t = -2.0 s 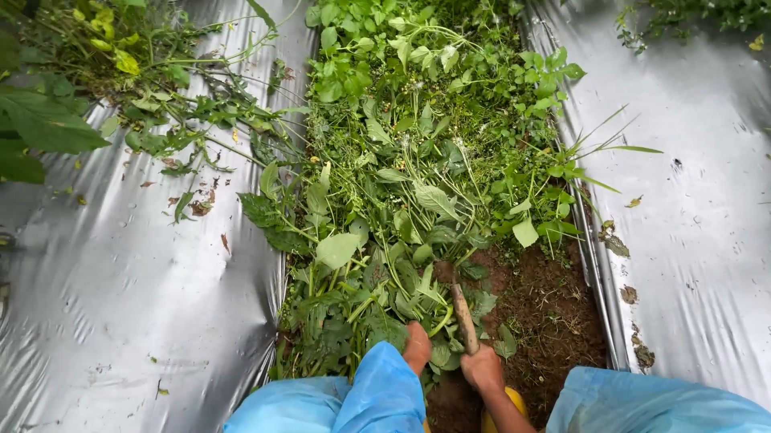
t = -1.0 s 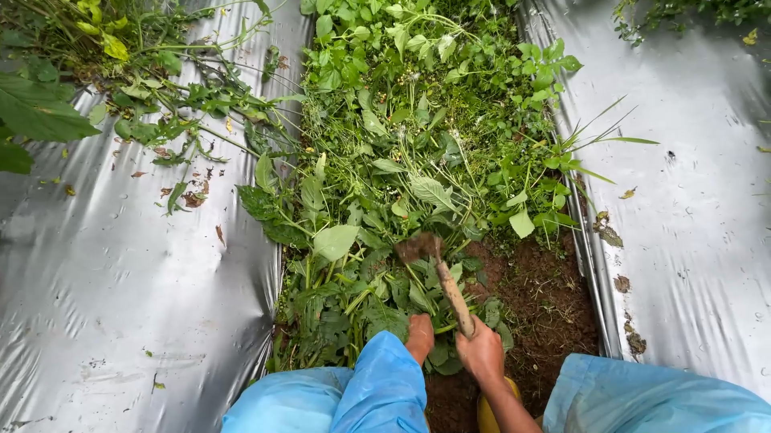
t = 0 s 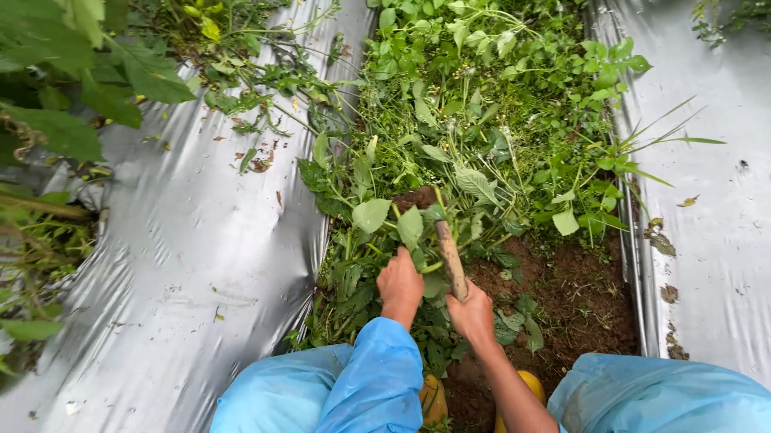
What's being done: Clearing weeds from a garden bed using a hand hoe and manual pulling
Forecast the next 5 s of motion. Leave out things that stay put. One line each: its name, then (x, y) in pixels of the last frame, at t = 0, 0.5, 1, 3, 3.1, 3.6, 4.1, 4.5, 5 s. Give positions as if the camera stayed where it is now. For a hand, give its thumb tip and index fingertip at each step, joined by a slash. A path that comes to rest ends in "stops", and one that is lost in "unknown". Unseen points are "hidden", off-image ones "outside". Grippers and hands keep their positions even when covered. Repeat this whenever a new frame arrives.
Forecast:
hand hoe with wooden handle: (445, 238) (392, 253) (409, 254) hidden hidden hidden hidden (428, 332) (418, 287)
bunch of broad-leaved weed stalks: (392, 241) (346, 254) (349, 252) (330, 300) stops
bunch of flowering weeds: (464, 166) (464, 166) (464, 166) (442, 174) (445, 173) (465, 169) (405, 180) (375, 226) (376, 240)
left hand: (416, 276)/(403, 258) (375, 288)/(350, 240) (375, 306)/(355, 270) (462, 219)/(433, 211) (463, 218)/(437, 209) (477, 217)/(452, 205) (404, 257)/(378, 239) (369, 325)/(339, 307) (366, 339)/(335, 319)
right hand: (450, 298)/(448, 295) (405, 314)/(406, 315) (417, 315)/(414, 312) unknown

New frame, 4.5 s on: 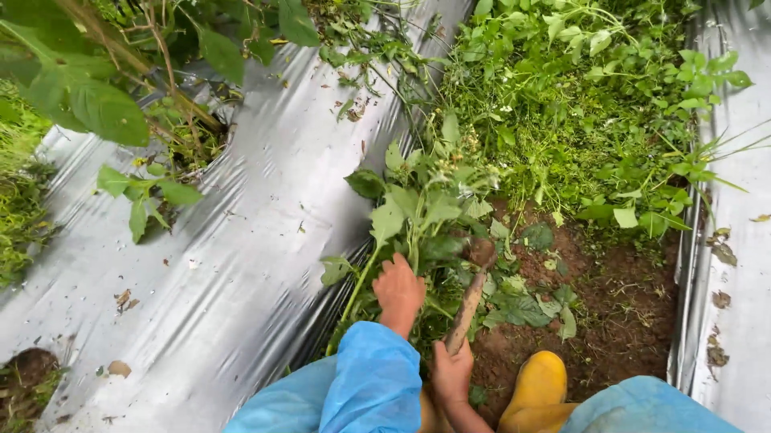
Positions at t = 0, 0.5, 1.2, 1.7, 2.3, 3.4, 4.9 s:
hand hoe with wooden handle: (473, 293) (476, 248) (446, 259) (516, 266) (548, 291) (568, 234) (563, 254)
bunch of broad-leaved weed stalks: (367, 271) (367, 271) (376, 268) (365, 255) (367, 226) stops
bunch of flowering weeds: (431, 204) (427, 219) (430, 223) (430, 201) stops
left hand: (420, 277)/(396, 257) (412, 292)/(388, 268) (402, 295)/(389, 267) (418, 299)/(392, 267) (553, 272)/(539, 280) (572, 143)/(562, 149) (489, 136)/(483, 142)
right hand: (438, 341)/(443, 344) (434, 309)/(440, 312) (430, 315)/(436, 320) (478, 320)/(484, 321) (510, 329)/(515, 342) (536, 252)/(538, 263) (522, 225)/(506, 208)

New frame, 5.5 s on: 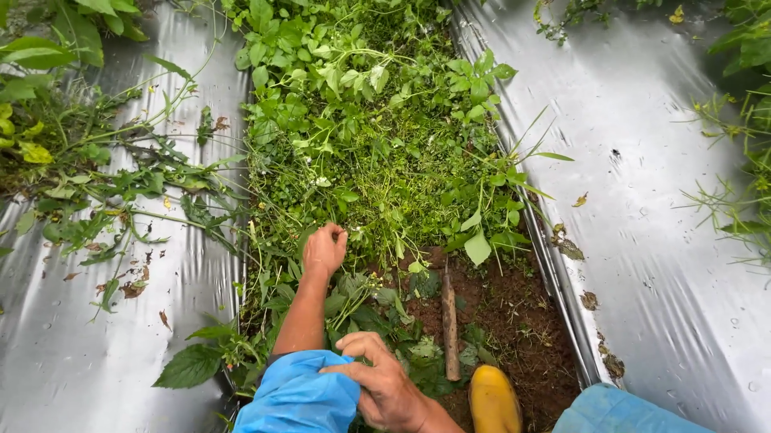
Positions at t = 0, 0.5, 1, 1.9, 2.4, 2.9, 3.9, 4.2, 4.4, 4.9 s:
hand hoe with wooden handle: (448, 306) (448, 306) (448, 306) (448, 306) (448, 306) (448, 306) (420, 290) (374, 288) (362, 281) (426, 216)
left hand: (343, 235)/(342, 235) (357, 241)/(359, 245) (361, 257)/(365, 258) (374, 243)/(370, 247) (372, 237)/(372, 243) (362, 228)/(361, 232) (373, 245)/(371, 233) (362, 241)/(360, 242) (376, 218)/(371, 216) (427, 146)/(425, 137)
right hand: (340, 382)/(323, 366) (348, 370)/(355, 355) (354, 371)/(360, 369) (372, 375)/(369, 391) (373, 374)/(371, 380) (365, 364)/(364, 372) (399, 296)/(401, 301) (352, 312)/(355, 310) (345, 313)/(349, 314) (401, 253)/(409, 259)

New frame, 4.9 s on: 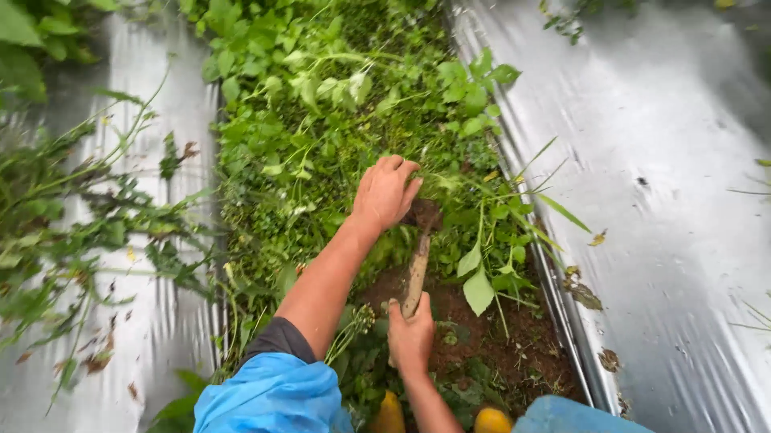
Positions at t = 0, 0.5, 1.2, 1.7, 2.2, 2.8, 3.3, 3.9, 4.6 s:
hand hoe with wooden handle: (420, 255) (570, 270) (510, 288) (497, 298) (508, 294) (488, 303) (512, 271) (501, 243) (489, 264)
clump of long-bladed grass and weeds: (508, 202) (515, 235) (466, 231) (462, 229) (462, 223) (464, 221) (458, 220) (454, 218) (426, 212)
left hand: (419, 178)/(417, 166) (518, 235)/(536, 210) (450, 249)/(469, 246) (445, 247)/(462, 245) (465, 248)/(464, 241) (449, 230)/(473, 227) (441, 231)/(464, 220) (444, 235)/(462, 222) (424, 233)/(445, 224)
right hand: (394, 301)/(403, 307) (494, 302)/(511, 299) (477, 330)/(493, 328) (472, 341)/(485, 340) (473, 337)/(484, 339) (460, 349)/(468, 355) (479, 319)/(487, 322) (478, 297)/(485, 299) (469, 317)/(474, 319)

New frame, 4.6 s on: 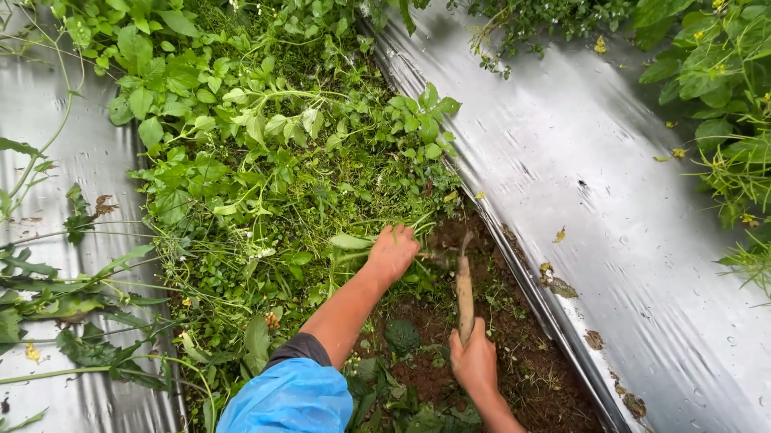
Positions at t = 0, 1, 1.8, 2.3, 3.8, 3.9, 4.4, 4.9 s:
hand hoe with wooden handle: (464, 277) (471, 294) (464, 323) (458, 290) (451, 249) (463, 244) (445, 245) (457, 245)
clump of long-bladed grass and weeds: (388, 238) (380, 235) (374, 229) (370, 230) stops
left hand: (393, 259)/(411, 247) (384, 265)/(402, 253) (384, 258)/(394, 250) (376, 260)/(390, 251) (373, 261)/(384, 255) stops
right hand: (457, 333)/(461, 333) (454, 352)/(462, 351) (442, 375)/(447, 374) (447, 341)/(452, 341) (447, 303)/(456, 304) (449, 300)/(457, 302) stops

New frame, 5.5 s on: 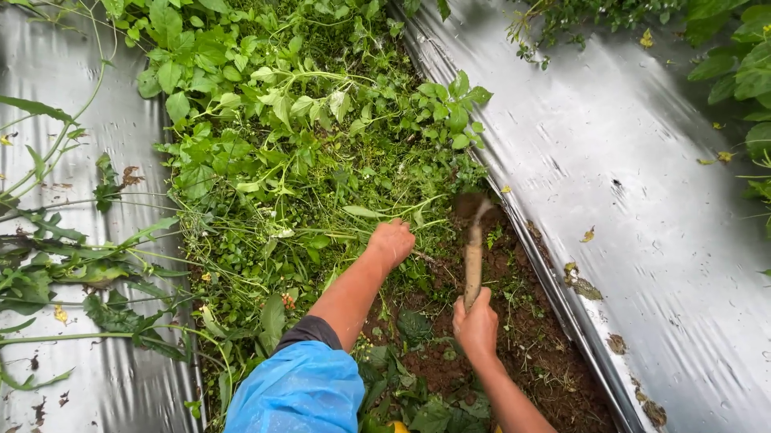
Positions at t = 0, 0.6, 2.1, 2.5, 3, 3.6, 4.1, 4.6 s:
hand hoe with wooden handle: (473, 247) (488, 239) (479, 234) (487, 237) (475, 219) (468, 215) (462, 231) (467, 217)
right hand: (462, 299)/(471, 300) (466, 295)/(473, 298) (462, 288)/(473, 287) (462, 287)/(475, 287) (462, 272)/(474, 270) (457, 267)/(470, 267) (454, 287)/(467, 282) (455, 270)/(462, 271)

